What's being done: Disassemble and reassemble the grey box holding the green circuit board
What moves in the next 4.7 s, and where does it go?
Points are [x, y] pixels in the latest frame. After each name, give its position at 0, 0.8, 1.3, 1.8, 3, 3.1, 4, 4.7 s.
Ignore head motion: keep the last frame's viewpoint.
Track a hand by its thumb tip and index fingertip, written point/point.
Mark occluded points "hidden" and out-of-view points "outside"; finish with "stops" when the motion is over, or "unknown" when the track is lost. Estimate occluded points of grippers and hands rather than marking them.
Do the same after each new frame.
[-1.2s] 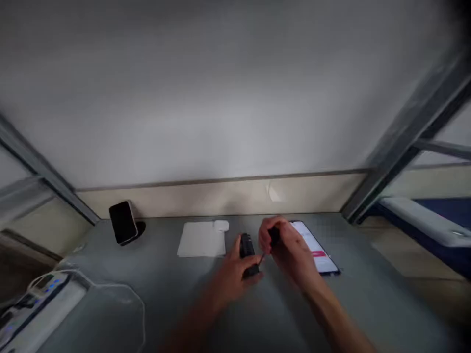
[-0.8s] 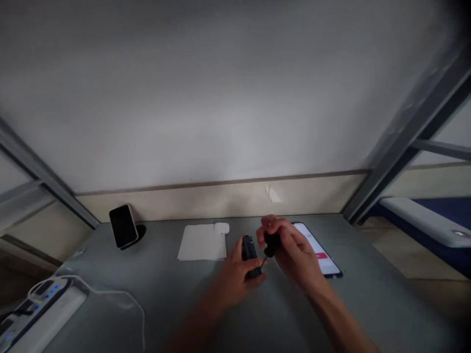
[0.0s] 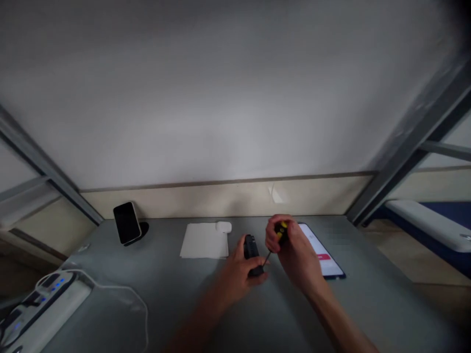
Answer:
black and yellow screwdriver: [277, 241] [283, 244] [284, 244] [280, 242] [280, 244] [279, 240] [277, 231] [283, 234]
dark grey box: [253, 256] [251, 255] [252, 254] [252, 254] [252, 255] [251, 255] [242, 249] [255, 265]
left hand: [270, 278]/[267, 264] [267, 277]/[266, 265] [268, 277]/[267, 264] [268, 277]/[267, 264] [266, 277]/[266, 263] [265, 278]/[265, 262] [241, 253]/[242, 246] [251, 266]/[261, 260]
right hand: [291, 222]/[274, 225] [279, 228]/[278, 233] [284, 230]/[279, 238] [285, 227]/[273, 230] [278, 229]/[278, 233] [280, 227]/[274, 224] [268, 220]/[265, 212] [289, 221]/[289, 211]

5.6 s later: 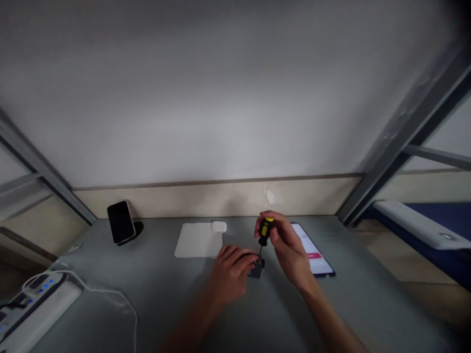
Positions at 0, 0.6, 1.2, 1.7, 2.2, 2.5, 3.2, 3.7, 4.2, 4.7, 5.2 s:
left hand: [250, 262]/[259, 259] [247, 262]/[259, 260] [251, 263]/[257, 258] [249, 262]/[258, 262] [246, 263]/[256, 265] [243, 263]/[256, 265] stops
right hand: [272, 228]/[262, 216] [275, 227]/[267, 215] [277, 228]/[266, 218] [276, 228]/[268, 223] [273, 232]/[262, 224] [270, 232]/[263, 217] [263, 235]/[262, 227] [267, 228]/[274, 220] [272, 227]/[267, 215] [267, 230]/[268, 220] [268, 232]/[269, 227]

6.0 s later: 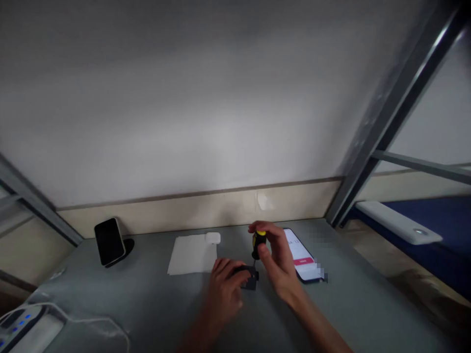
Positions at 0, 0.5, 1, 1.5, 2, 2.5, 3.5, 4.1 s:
black and yellow screwdriver: [258, 248] [257, 242] [265, 237] [267, 237] [274, 235] [265, 238] [267, 239] [248, 264]
left hand: [235, 278]/[251, 277] [234, 281]/[253, 277] [235, 278]/[252, 276] [246, 274]/[250, 273] [200, 244]/[204, 246] [186, 247]/[190, 248] [226, 266]/[232, 270] [218, 264]/[221, 267]
right hand: [260, 243]/[257, 232] [256, 238]/[257, 223] [258, 231]/[267, 214] [264, 227]/[271, 217] [277, 222]/[284, 217] [266, 227]/[276, 220] [267, 228]/[278, 226] [240, 282]/[239, 271]

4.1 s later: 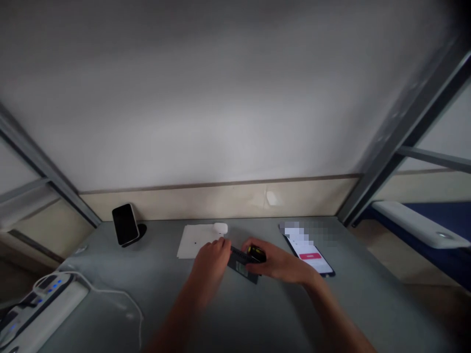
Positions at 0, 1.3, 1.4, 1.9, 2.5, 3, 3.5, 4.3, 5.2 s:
black and yellow screwdriver: [254, 252] [249, 258] [249, 256] [256, 249] [258, 238] [273, 234] [280, 229] [279, 229] [271, 234]
dark grey box: [244, 265] [241, 271] [240, 269] [244, 263] [244, 271] [251, 273] [255, 266] stops
right hand: [246, 268]/[245, 258] [243, 272]/[245, 263] [242, 272]/[244, 263] [249, 254]/[249, 257] [249, 238]/[245, 235] [273, 217]/[266, 211] [281, 218]/[280, 208] [278, 220]/[276, 208] [274, 223]/[263, 215]

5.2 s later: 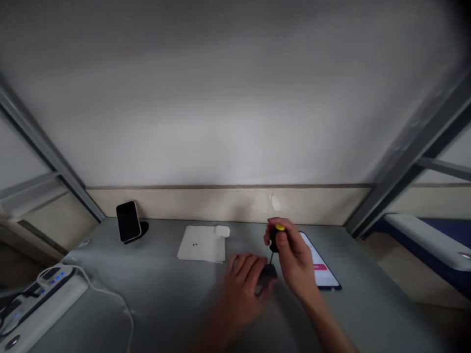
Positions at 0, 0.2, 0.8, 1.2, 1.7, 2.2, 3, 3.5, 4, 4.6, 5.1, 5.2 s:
left hand: [269, 276]/[269, 261] [277, 278]/[272, 261] [275, 290]/[267, 278] [277, 289]/[268, 278] [277, 288]/[267, 278] [274, 285]/[263, 279] [271, 284]/[265, 283] [271, 283]/[266, 283] [268, 282]/[265, 284] [270, 284]/[265, 277] stops
right hand: [279, 231]/[268, 222] [284, 231]/[271, 221] [283, 234]/[271, 233] [282, 233]/[281, 235] [292, 225]/[283, 231] [289, 225]/[275, 226] [286, 229]/[285, 226] [288, 227]/[279, 223] [296, 222]/[285, 222] [295, 228]/[284, 228] [291, 229]/[279, 230] [290, 231]/[283, 234]

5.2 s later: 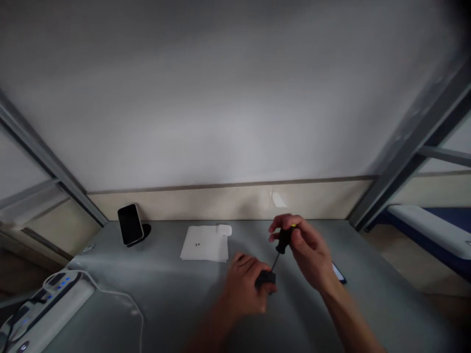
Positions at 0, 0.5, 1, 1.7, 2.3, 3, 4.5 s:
black and yellow screwdriver: [283, 243] [280, 239] [288, 237] [300, 237] [292, 235] [271, 245] [282, 244]
dark grey box: [259, 276] [259, 277] [259, 279] [256, 276] [256, 276] [247, 276] [249, 273]
left hand: [273, 284]/[270, 277] [273, 286]/[270, 277] [274, 273]/[275, 278] [205, 240]/[208, 244] [221, 257]/[223, 247] [244, 268]/[241, 260] [234, 276]/[249, 266]
right hand: [291, 229]/[284, 233] [277, 230]/[275, 222] [283, 226]/[290, 214] [296, 220]/[304, 216] [290, 223]/[296, 218] [269, 228]/[275, 225] [278, 234]/[282, 230]

